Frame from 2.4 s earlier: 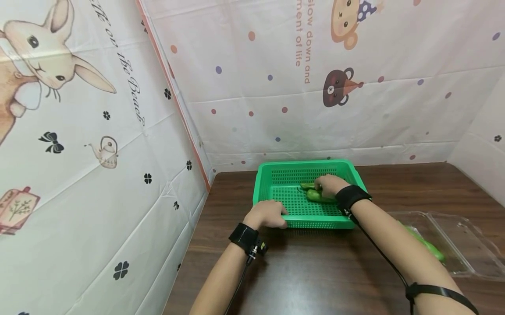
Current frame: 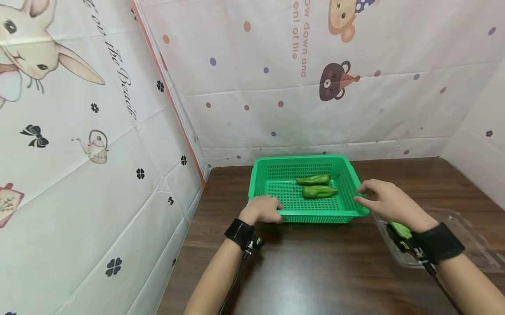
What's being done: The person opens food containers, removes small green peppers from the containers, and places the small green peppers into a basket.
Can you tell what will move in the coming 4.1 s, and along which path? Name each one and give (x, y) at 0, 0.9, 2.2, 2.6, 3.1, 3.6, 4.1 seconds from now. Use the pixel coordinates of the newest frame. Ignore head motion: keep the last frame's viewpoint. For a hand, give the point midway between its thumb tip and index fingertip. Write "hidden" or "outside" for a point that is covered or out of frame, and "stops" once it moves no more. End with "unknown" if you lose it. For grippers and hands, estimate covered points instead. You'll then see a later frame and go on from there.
small green pepper: (404, 232) (403, 230) (403, 232) (402, 232) (404, 229) (409, 219) hidden
right hand: (360, 200) (403, 232) (407, 237) (408, 237) (411, 233) (415, 226) unknown

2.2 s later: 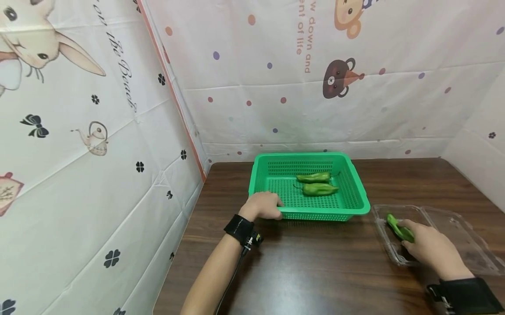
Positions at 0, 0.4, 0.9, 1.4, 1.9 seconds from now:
small green pepper: (402, 232) (402, 232) (404, 229) (409, 220) hidden
right hand: (406, 237) (407, 237) (410, 234) (414, 226) unknown

